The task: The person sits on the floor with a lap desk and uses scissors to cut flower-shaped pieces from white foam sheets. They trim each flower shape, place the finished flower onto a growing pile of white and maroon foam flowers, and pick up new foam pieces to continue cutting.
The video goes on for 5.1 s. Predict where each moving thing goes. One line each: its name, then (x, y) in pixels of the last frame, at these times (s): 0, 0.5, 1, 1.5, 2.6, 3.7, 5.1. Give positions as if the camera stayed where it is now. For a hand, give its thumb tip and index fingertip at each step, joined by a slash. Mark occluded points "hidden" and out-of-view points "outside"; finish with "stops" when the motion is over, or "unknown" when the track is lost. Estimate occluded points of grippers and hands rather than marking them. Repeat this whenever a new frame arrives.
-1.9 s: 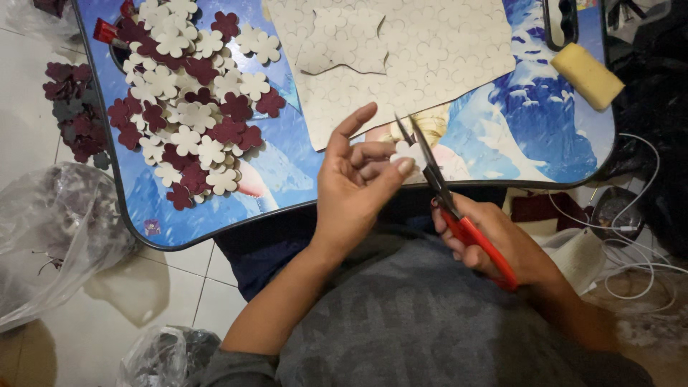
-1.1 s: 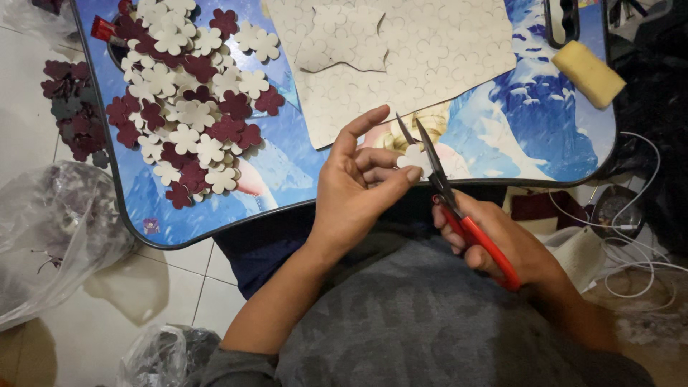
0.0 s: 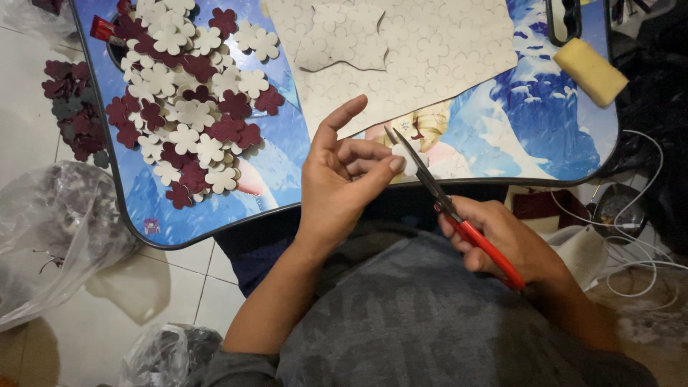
white foam flower: (405, 160) (402, 159) (412, 163) (427, 164) (424, 164) (432, 177) (423, 171)
left hand: (395, 163)/(361, 103) (393, 160)/(362, 102) (411, 170)/(390, 142) (427, 178)/(416, 148) (425, 173)/(416, 147) (428, 181)/(422, 154) (413, 169)/(401, 132)
right hand: (477, 260)/(453, 239) (478, 263)/(457, 240) (478, 250)/(435, 228) (476, 246)/(431, 224) (470, 249)/(438, 223) (479, 249)/(430, 215) (479, 244)/(437, 220)

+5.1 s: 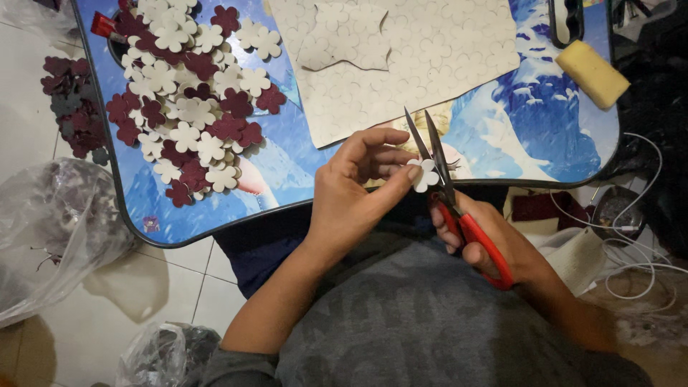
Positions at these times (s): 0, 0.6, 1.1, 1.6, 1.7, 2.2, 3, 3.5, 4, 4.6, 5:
red-handled scissors: (451, 204) (446, 201) (449, 200) (447, 201) (447, 201) (447, 201) (446, 205) (447, 207) (453, 208) (480, 180) (471, 175)
white foam flower: (424, 174) (414, 169) (404, 160) (416, 171) (416, 171) (418, 170) (409, 172) (403, 173) (408, 170) (406, 146) (382, 134)
left hand: (413, 171)/(402, 134) (404, 162)/(393, 130) (392, 153)/(380, 123) (405, 164)/(396, 133) (405, 165)/(397, 134) (406, 163)/(399, 134) (399, 163)/(384, 121) (396, 165)/(366, 103) (401, 163)/(371, 96) (395, 146)/(366, 83) (365, 139)/(324, 76)
right hand: (479, 248)/(436, 223) (471, 248)/(444, 229) (472, 247)/(434, 221) (467, 250)/(435, 223) (467, 251)/(433, 222) (467, 252)/(435, 223) (472, 257)/(447, 233) (470, 261)/(456, 239) (471, 262)/(465, 240) (504, 229)/(456, 209) (499, 218)/(448, 201)

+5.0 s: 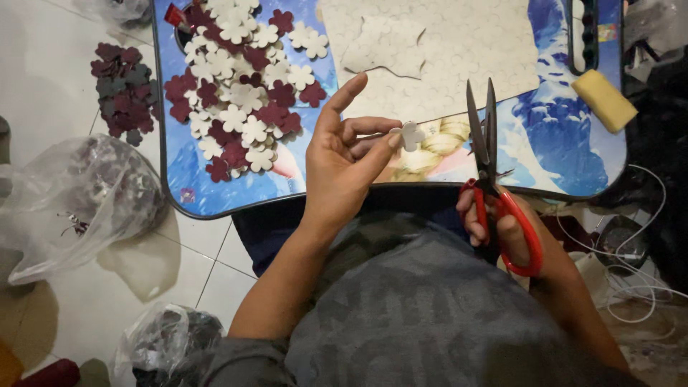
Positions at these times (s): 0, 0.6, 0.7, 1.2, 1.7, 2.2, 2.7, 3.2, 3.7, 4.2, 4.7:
red-handled scissors: (487, 183) (483, 179) (481, 179) (459, 194) (450, 197) (460, 191) (464, 194) (467, 196) (464, 196) (470, 192) (470, 199)
small white foam piece with flower outlines: (387, 46) (387, 46) (387, 46) (393, 43) (395, 47) (436, 87) (448, 116) (444, 117) (448, 118) (452, 131) (448, 133)
left hand: (394, 139)/(361, 80) (293, 100)/(253, 66) (320, 88)/(294, 53) (383, 49)/(367, 35) (384, 49)/(371, 19) (416, 115)/(403, 65) (434, 152)/(421, 99) (432, 153)/(419, 100) (426, 144)/(424, 108) (447, 162)/(447, 125) (428, 149)/(415, 98)
right hand: (512, 221)/(462, 208) (502, 215)/(461, 204) (490, 218)/(457, 203) (452, 235)/(442, 209) (447, 245)/(432, 208) (480, 245)/(425, 198) (490, 253)/(433, 204) (490, 257)/(452, 221) (486, 253)/(442, 213) (495, 252)/(439, 207) (497, 254)/(445, 218)

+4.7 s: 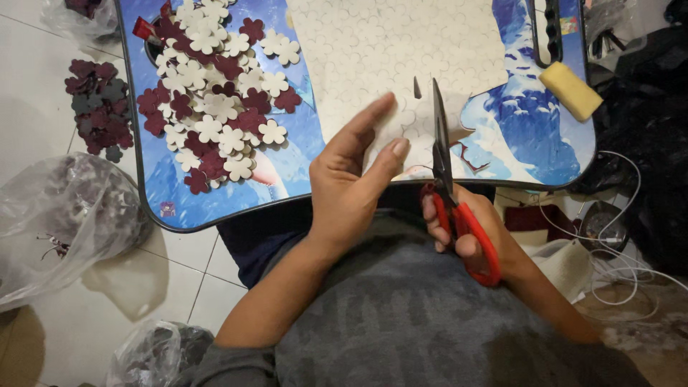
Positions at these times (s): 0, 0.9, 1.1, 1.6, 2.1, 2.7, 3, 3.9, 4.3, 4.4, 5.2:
red-handled scissors: (447, 192) (453, 203) (452, 204) (445, 201) (444, 196) (438, 190) (432, 183) (437, 187) (439, 182) (440, 183) (443, 190)
small white foam piece with flower outlines: (419, 129) (409, 146) (409, 146) (402, 143) (418, 153) (417, 153) (400, 140) (410, 109) (420, 115) (421, 115) (415, 118)
left hand: (403, 147)/(386, 97) (398, 164)/(358, 74) (396, 163)/(357, 73) (396, 150)/(354, 69) (415, 160)/(375, 81) (414, 154)/(379, 85) (401, 139)/(365, 80) (401, 141)/(382, 87) (410, 148)/(394, 97) (410, 148)/(392, 97) (402, 149)/(370, 85)
right hand: (475, 244)/(427, 213) (491, 251)/(446, 231) (490, 252)/(454, 235) (476, 250)/(445, 232) (477, 243)/(418, 210) (461, 242)/(418, 213) (439, 221)/(424, 212) (455, 233)/(410, 199) (458, 229)/(407, 187) (460, 233)/(406, 181) (467, 237)/(424, 215)

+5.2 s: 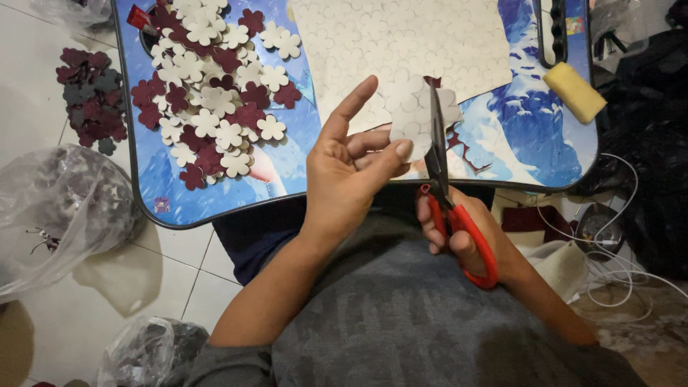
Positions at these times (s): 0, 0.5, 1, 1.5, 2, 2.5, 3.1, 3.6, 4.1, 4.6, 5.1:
small white foam piece with flower outlines: (417, 118) (425, 122) (429, 127) (427, 133) (427, 139) (426, 142) (437, 130) (434, 120) (429, 129) (423, 134) (417, 131)
left hand: (404, 149)/(372, 83) (412, 161)/(381, 88) (403, 158)/(368, 80) (394, 150)/(351, 73) (386, 146)/(344, 70) (386, 145)/(350, 74) (414, 160)/(388, 93) (408, 158)/(392, 110) (421, 166)/(403, 118) (422, 165)/(409, 130) (418, 158)/(401, 120)
right hand: (467, 240)/(423, 216) (473, 242)/(420, 209) (476, 242)/(435, 224) (468, 244)/(440, 232) (470, 251)/(443, 236) (469, 249)/(448, 240) (472, 239)/(416, 210) (479, 250)/(419, 213) (471, 244)/(412, 201) (457, 245)/(415, 202) (462, 245)/(417, 209)

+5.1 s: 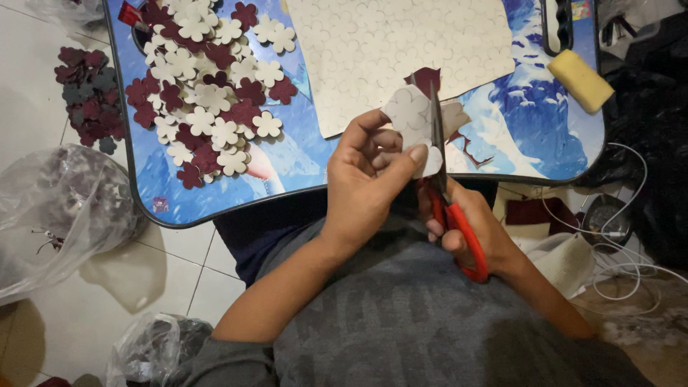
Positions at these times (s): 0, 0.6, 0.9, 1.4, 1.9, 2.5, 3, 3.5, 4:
small white foam piece with flower outlines: (416, 124) (429, 133) (430, 133) (428, 129) (428, 132) (418, 129) (417, 150) (408, 147) (410, 139)
left hand: (418, 151)/(399, 113) (423, 160)/(405, 114) (418, 161)/(401, 111) (412, 153)/(396, 107) (398, 147)/(376, 100) (404, 146)/(376, 98) (417, 158)/(394, 99) (406, 154)/(379, 93) (412, 152)/(381, 94)
right hand: (462, 241)/(418, 203) (470, 240)/(416, 196) (472, 238)/(421, 203) (473, 237)/(432, 217) (471, 242)/(441, 227) (462, 239)/(432, 215) (475, 237)/(423, 205) (475, 239)/(432, 219) (464, 238)/(426, 212)

